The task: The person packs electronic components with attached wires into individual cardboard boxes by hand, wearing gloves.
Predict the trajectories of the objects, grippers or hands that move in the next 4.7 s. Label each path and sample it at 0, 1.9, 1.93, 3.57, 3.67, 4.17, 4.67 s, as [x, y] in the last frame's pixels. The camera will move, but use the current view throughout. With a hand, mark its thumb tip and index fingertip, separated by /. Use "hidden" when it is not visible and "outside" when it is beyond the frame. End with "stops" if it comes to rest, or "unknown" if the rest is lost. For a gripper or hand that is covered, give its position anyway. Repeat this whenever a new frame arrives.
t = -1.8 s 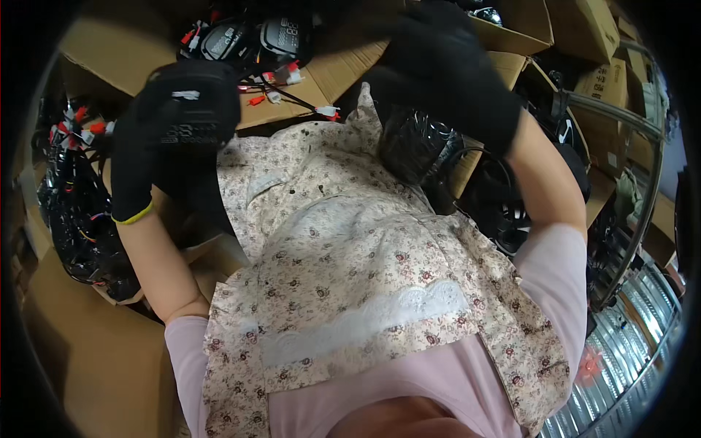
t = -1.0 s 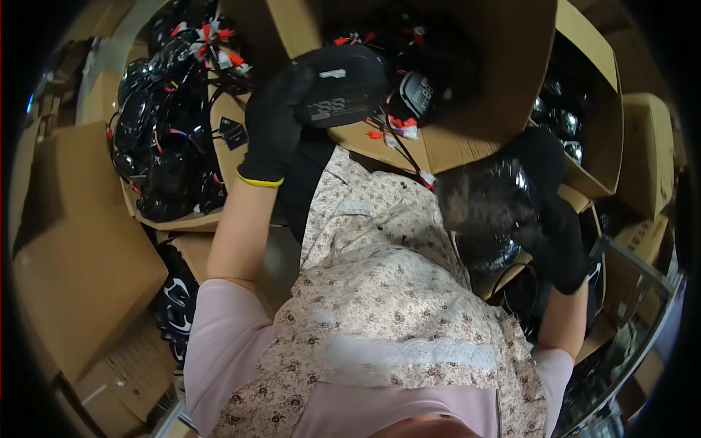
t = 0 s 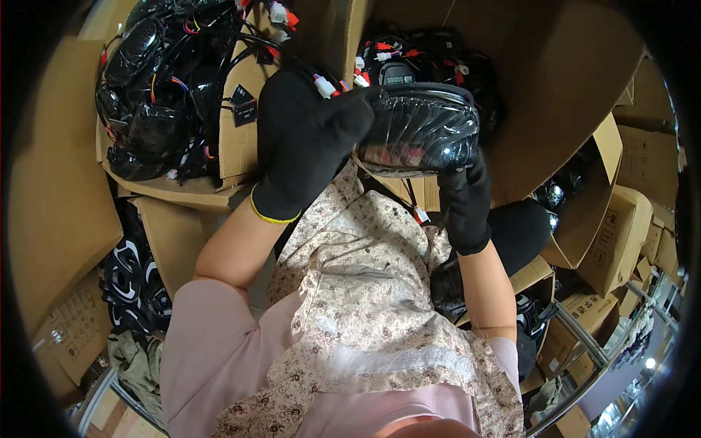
black display unit with wires: [414, 123] [392, 120] [390, 97] [382, 121] [380, 123] [371, 130] [362, 133]
clear film-wrapped plastic cover: [416, 131] [393, 130] [393, 108] [380, 144] [381, 146] [373, 149] [362, 150]
left hand: [383, 120]/[391, 98] [379, 123]/[379, 85] [356, 98]/[361, 61] [369, 147]/[366, 121] [372, 150]/[364, 123] [377, 166]/[343, 117] [361, 184]/[363, 114]
right hand: [446, 163]/[443, 133] [412, 134]/[437, 108] [418, 123]/[457, 89] [380, 129]/[394, 105] [376, 139]/[394, 108] [379, 149]/[406, 104] [380, 158]/[417, 99]

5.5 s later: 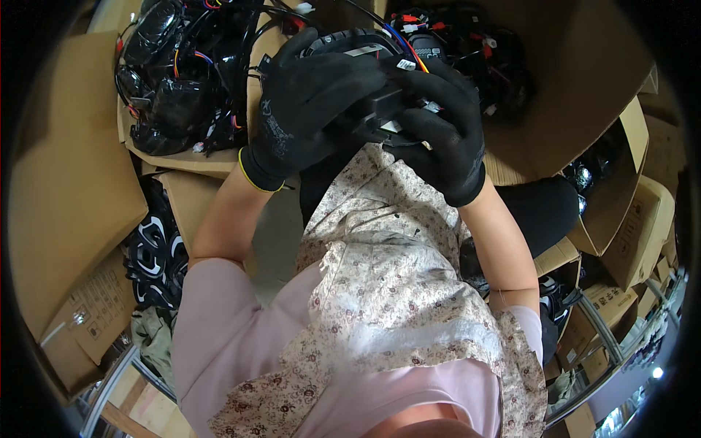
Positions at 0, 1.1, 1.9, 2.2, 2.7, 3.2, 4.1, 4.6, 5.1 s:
black display unit with wires: [367, 88] [416, 93] hidden hidden hidden outside hidden hidden hidden
clear film-wrapped plastic cover: [378, 123] [422, 131] hidden hidden hidden outside hidden hidden hidden
black display unit with wires: hidden hidden [433, 53] [433, 53] [433, 53] outside outside outside [391, 27]
left hand: [365, 120]/[380, 78] [380, 136]/[392, 118] unknown
right hand: [385, 134]/[401, 119] [501, 72]/[448, 36] [535, 96]/[508, 48] [473, 70]/[489, 33] [391, 44]/[392, 29] [406, 21]/outside outside outside [548, 230]/[550, 214]

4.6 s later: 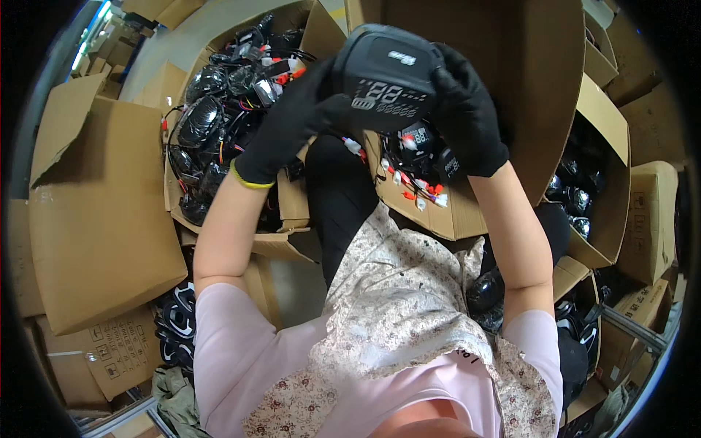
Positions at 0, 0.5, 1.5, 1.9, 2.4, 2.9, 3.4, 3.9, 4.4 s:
black display unit with wires: [387, 79] [362, 122] [390, 156] [390, 157] [396, 149] [406, 152] [397, 151] [390, 146] [379, 138]
clear film-wrapped plastic cover: [485, 296] [485, 296] [490, 294] [454, 192] [406, 161] [413, 159] [402, 160] [389, 152] [383, 143]
left hand: [349, 98]/[349, 66] [299, 92]/[315, 80] [346, 132]/[365, 121] [361, 151]/[371, 136] [359, 149]/[367, 141] [388, 175]/[385, 151] [381, 166]/[380, 148] [376, 159]/[370, 132] [376, 153]/[364, 106]
right hand: [443, 68]/[432, 49] [534, 245]/[533, 232] [488, 309]/[493, 286] [486, 215]/[474, 191] [437, 172]/[426, 156] [440, 169]/[431, 149] [430, 146]/[422, 133] [410, 138]/[421, 114] [391, 157]/[398, 127]

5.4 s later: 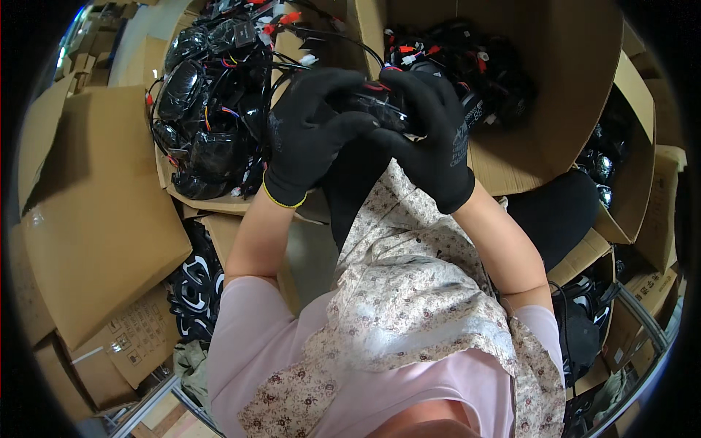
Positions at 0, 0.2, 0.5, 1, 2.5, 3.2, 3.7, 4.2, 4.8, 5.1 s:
black display unit with wires: [370, 106] [373, 109] [319, 100] [101, 17] [187, 7] [189, 16] hidden hidden hidden hidden
clear film-wrapped plastic cover: [375, 114] [375, 118] [324, 108] [103, 16] [187, 7] [189, 16] hidden hidden hidden hidden
black display unit with wires: [476, 111] [476, 111] [476, 111] [476, 111] [476, 111] [476, 111] [476, 111] [467, 113] [476, 94] [467, 134]
left hand: [372, 122]/[358, 82] [369, 127]/[355, 92] [313, 90]/[300, 70] unknown
right hand: [372, 127]/[388, 74] [376, 124]/[383, 78] [381, 127]/[392, 50] [457, 96]/[451, 42] [564, 136]/[554, 121] [575, 165]/[573, 141] [582, 170]/[585, 143] [603, 233]/[606, 213] [508, 291]/[523, 263] [510, 287]/[533, 259]

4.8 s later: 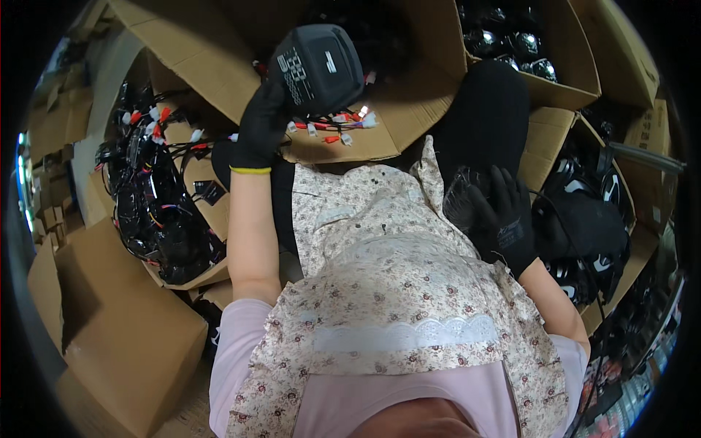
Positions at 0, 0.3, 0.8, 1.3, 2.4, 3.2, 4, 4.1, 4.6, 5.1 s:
black display unit with wires: [318, 69] [307, 114] [410, 125] [373, 194] [402, 126] [395, 139] [374, 150] [378, 141] [366, 149] [375, 101]
clear film-wrapped plastic cover: [469, 199] [473, 196] [472, 136] [395, 177] [411, 129] [405, 146] [380, 154] [382, 147] [366, 150] [387, 106]
left hand: [276, 81]/[292, 65] [263, 118]/[280, 94] [405, 174]/[408, 154] [370, 219]/[358, 186] [362, 182]/[348, 127] [342, 176]/[350, 126] [343, 165]/[341, 136] [346, 161]/[345, 137] [353, 163]/[345, 130] [355, 124]/[324, 73]
right hand: [484, 221]/[477, 186] [481, 216]/[482, 176] [450, 171]/[488, 99] [415, 221]/[408, 123] [449, 131]/[431, 105] [451, 155]/[432, 131] [436, 149]/[440, 118] [421, 135]/[412, 121] [392, 129]/[392, 96] [422, 118]/[427, 74]

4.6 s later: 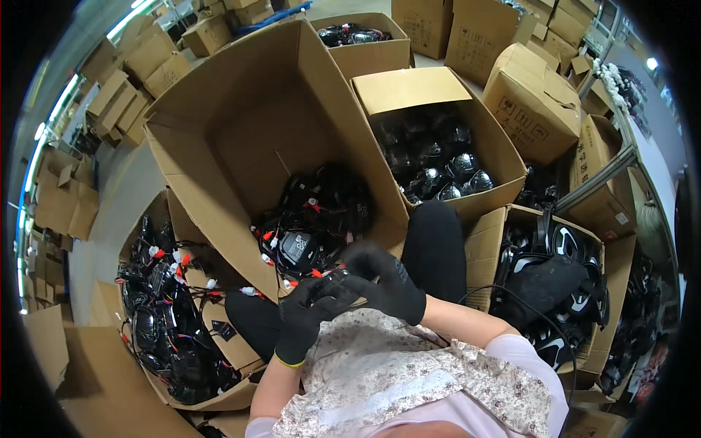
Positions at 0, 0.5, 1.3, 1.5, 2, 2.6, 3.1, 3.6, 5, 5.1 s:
black display unit with wires: [337, 287] [339, 255] [349, 257] [351, 263] [349, 270] [355, 269] [350, 246] [498, 45] hidden hidden
clear film-wrapped plastic cover: [340, 289] [347, 257] [351, 265] [354, 270] [351, 277] [361, 282] [353, 249] [500, 44] hidden hidden
left hand: [332, 299]/[324, 278] [328, 272]/[305, 240] [334, 270]/[318, 241] [353, 284]/[332, 251] [354, 284]/[333, 255] [355, 287]/[348, 255] [333, 249]/[315, 210] [288, 252]/[285, 244] [311, 252]/[310, 245] [331, 238]/[330, 233]
right hand: [354, 271]/[349, 249] [370, 260]/[369, 230] [354, 278]/[364, 230] [352, 280]/[354, 240] [356, 279]/[351, 247] [367, 293]/[365, 267] [374, 237]/[375, 223] [511, 77]/[498, 59] [440, 113]/[437, 110] [454, 155]/[450, 151]

